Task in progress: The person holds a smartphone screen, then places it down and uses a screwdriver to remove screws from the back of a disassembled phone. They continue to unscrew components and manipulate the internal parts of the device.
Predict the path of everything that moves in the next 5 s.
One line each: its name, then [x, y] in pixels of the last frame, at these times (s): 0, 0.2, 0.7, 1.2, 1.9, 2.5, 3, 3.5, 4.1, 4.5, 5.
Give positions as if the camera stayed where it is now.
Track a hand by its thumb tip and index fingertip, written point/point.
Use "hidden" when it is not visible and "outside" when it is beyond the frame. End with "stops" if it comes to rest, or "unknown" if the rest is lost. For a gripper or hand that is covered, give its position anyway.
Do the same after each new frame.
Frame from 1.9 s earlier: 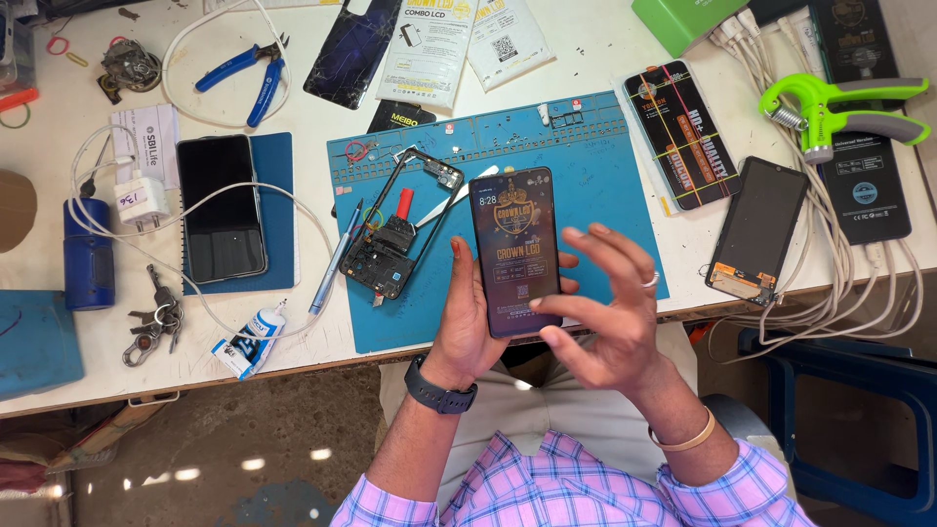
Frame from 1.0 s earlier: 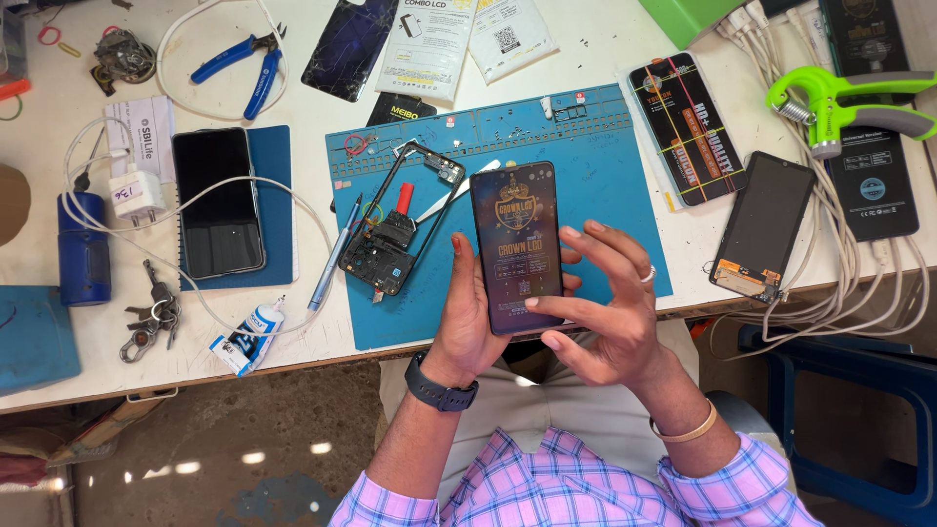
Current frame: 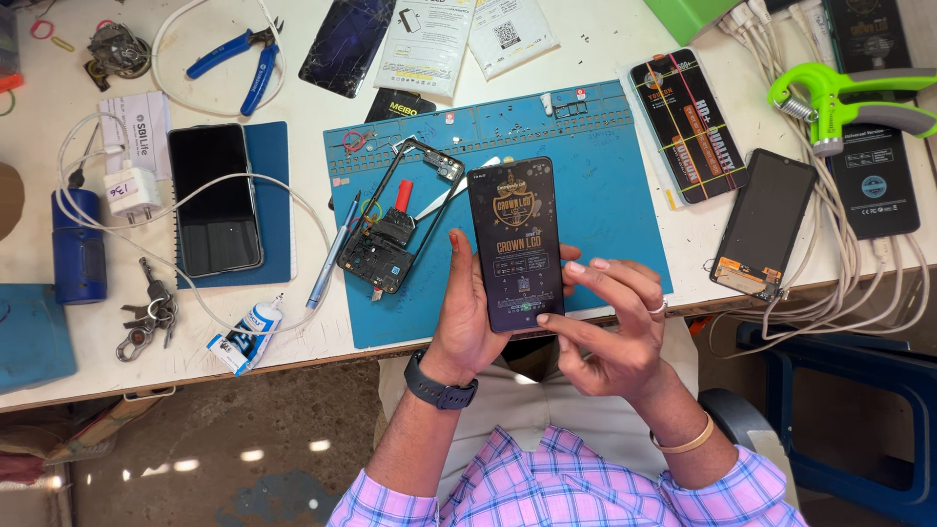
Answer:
right hand: [565, 335]/[546, 320] [564, 323]/[544, 302] [549, 315]/[531, 295] [546, 303]/[525, 272] [549, 299]/[528, 272] [537, 311]/[514, 286] [581, 296]/[561, 273] [584, 288]/[565, 270] [535, 231]/[547, 163] [549, 268]/[561, 247] [560, 278]/[556, 255]

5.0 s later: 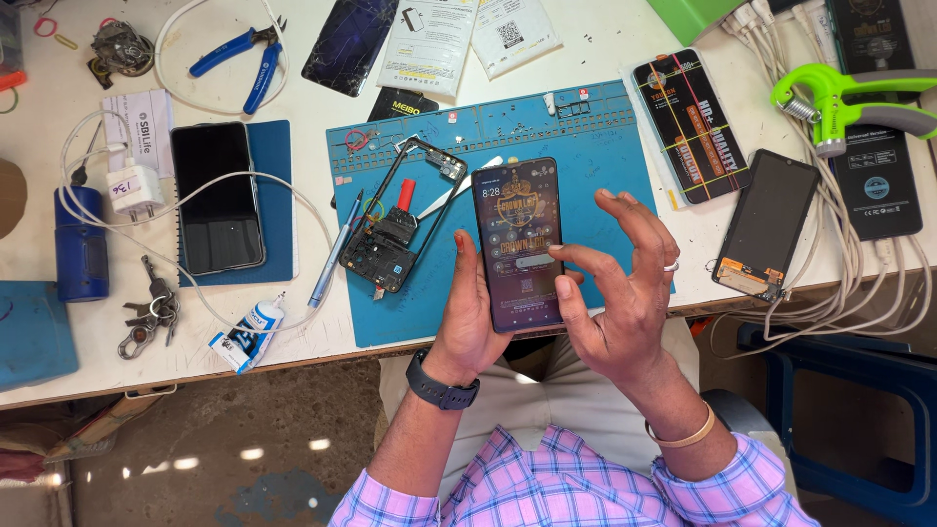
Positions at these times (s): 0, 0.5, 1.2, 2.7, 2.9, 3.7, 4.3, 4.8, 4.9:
right hand: [563, 276]/[559, 254] [581, 278]/[566, 261] [580, 263]/[582, 214] [565, 290]/[550, 272] [557, 293]/[541, 274] [584, 278]/[573, 265] [586, 255]/[588, 209] [560, 320]/[539, 303] [561, 332]/[539, 314]

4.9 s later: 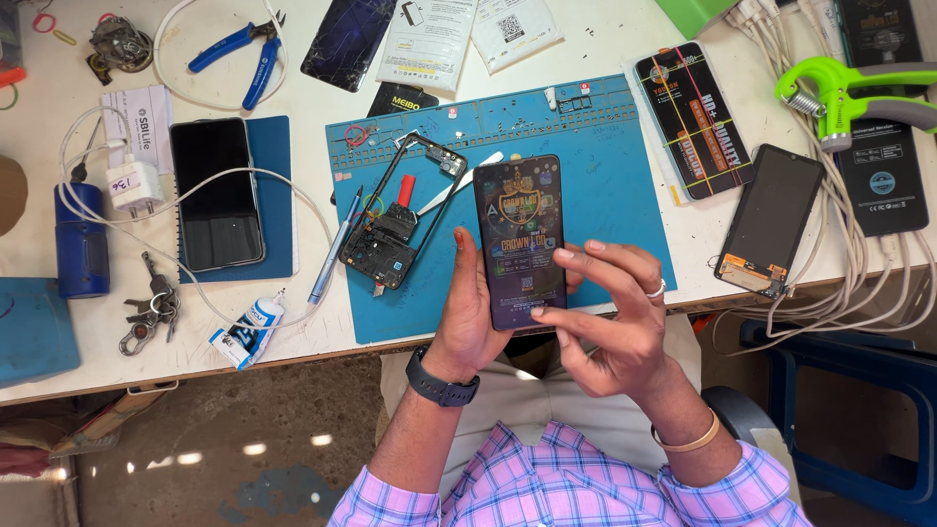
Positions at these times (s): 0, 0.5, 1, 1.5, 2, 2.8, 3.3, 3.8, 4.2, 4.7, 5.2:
smartphone with exposed back and printed screen film: [521, 242] [520, 242] [520, 243] [521, 243] [521, 244] [567, 226] [580, 223] [540, 241] [519, 253] stops
left hand: [454, 232]/[550, 231] [453, 232]/[549, 224] [451, 233]/[548, 223] [452, 233]/[548, 222] [453, 231]/[551, 224] [577, 264]/[523, 193] [587, 289]/[524, 206] [509, 298]/[509, 218] [485, 297]/[500, 228] [482, 298]/[503, 229] [446, 272]/[418, 220]
right hand: [562, 331]/[540, 312] [557, 339]/[533, 324] [560, 308]/[538, 288] [559, 301]/[537, 282] [587, 246]/[580, 216] [578, 269]/[537, 231] [588, 229]/[559, 214] [614, 223]/[584, 191] [559, 290]/[572, 193] [561, 292]/[575, 207] [562, 293]/[575, 206]

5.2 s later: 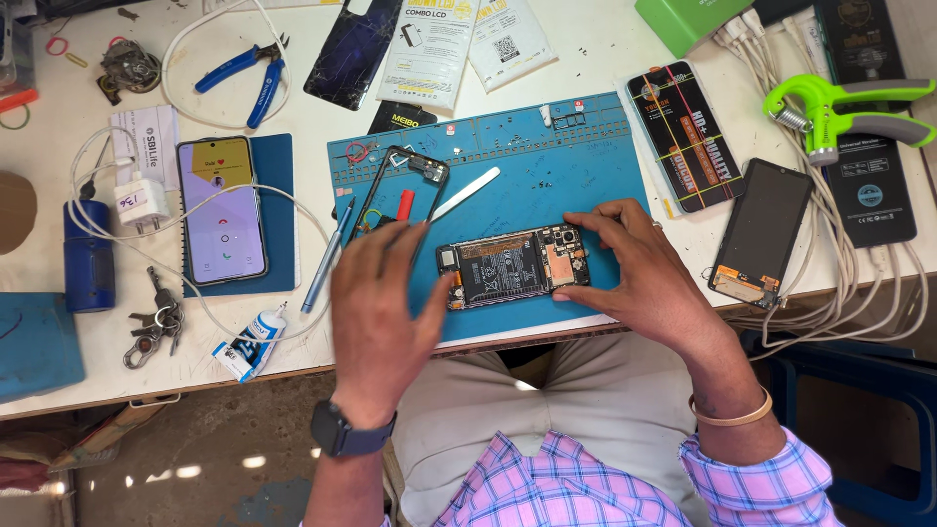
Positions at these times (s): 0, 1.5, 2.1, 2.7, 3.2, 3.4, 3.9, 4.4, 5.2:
smartphone with exposed back and printed screen film: [512, 266] [544, 264] stops
black phone midframe with camera cover: [395, 217] [559, 221] [515, 224] [515, 221] [512, 219] stops
left hand: [446, 280]/[419, 229] [522, 303]/[493, 213] [496, 278]/[481, 252] [521, 244]/[530, 226] [519, 251]/[534, 234] [519, 249]/[534, 235] [517, 252]/[533, 233] [519, 248]/[532, 229] [524, 260]/[536, 238]
right hand: [559, 301]/[572, 217] [608, 238]/[580, 222] [572, 229]/[557, 215] [562, 222]/[550, 212] stops

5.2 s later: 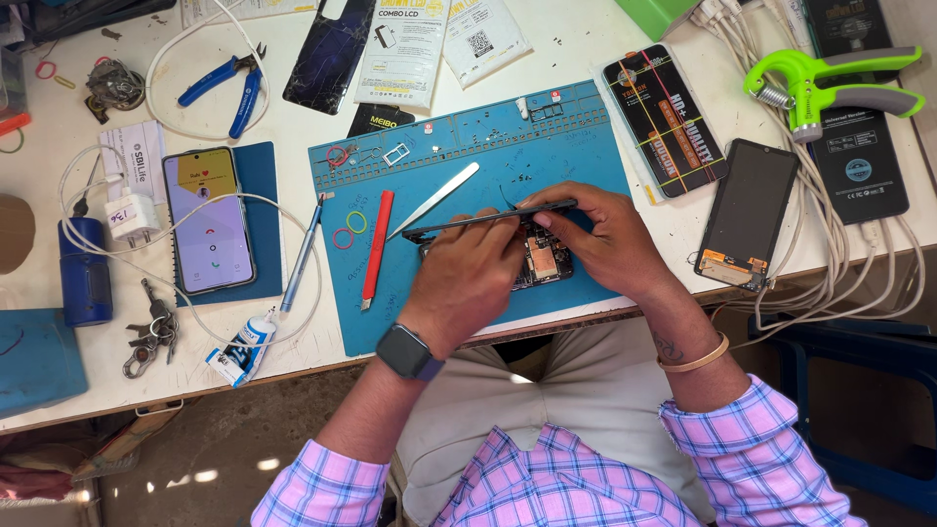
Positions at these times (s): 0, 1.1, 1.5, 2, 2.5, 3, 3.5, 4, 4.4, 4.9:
smartphone with exposed back and printed screen film: [530, 259] [530, 259] [481, 269] [486, 276] [483, 275] [479, 287] [475, 301] [476, 301] [471, 297] [463, 306]
black phone midframe with camera cover: [489, 218] [500, 264] [498, 260] [502, 264] [500, 264] [499, 267] stops
left hand: [508, 258]/[519, 236] [414, 295]/[424, 263] [420, 313]/[430, 281] [446, 317]/[431, 277] [446, 316]/[434, 275] [448, 318]/[435, 279] [473, 318]/[460, 242] [469, 318]/[451, 246] [461, 341]/[434, 305] [472, 359]/[430, 315]
right hand: [539, 219]/[527, 208] [571, 262]/[530, 232] [565, 296]/[550, 241] [560, 295]/[560, 253] [559, 294]/[554, 226] [530, 292]/[529, 221] [527, 301]/[515, 229] [533, 300]/[523, 222] [537, 296]/[536, 216] [536, 297]/[537, 218]

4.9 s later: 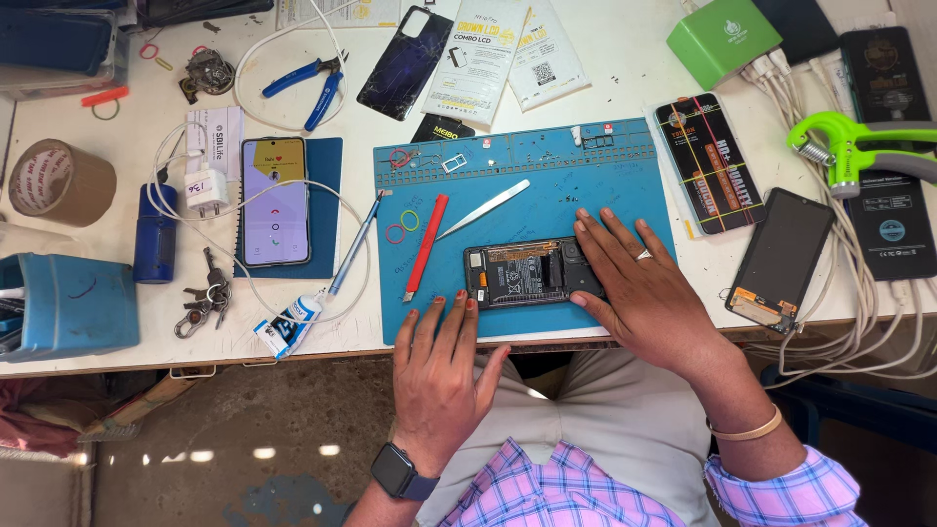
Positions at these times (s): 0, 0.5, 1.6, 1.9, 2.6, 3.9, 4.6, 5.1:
smartphone with exposed back and printed screen film: [536, 272] [534, 272] [551, 277] [549, 286] [586, 279] [569, 270] [543, 275] [532, 280]
black phone midframe with camera cover: [537, 271] [536, 271] [551, 272] [550, 280] [587, 273] [572, 260] [545, 269] [533, 275]
left hand: [504, 352]/[469, 305] [492, 325]/[468, 279] [487, 290]/[496, 269] [489, 293]/[503, 278] [580, 290]/[565, 281] [536, 269]/[545, 251] [494, 281]/[502, 258] [514, 284]/[521, 271]
right hand: [573, 299]/[583, 225] [577, 300]/[582, 222] [613, 279]/[600, 255] [611, 287]/[598, 271] [610, 282]/[600, 269] [610, 277]/[589, 244] [570, 289]/[553, 262] [546, 284]/[536, 267]

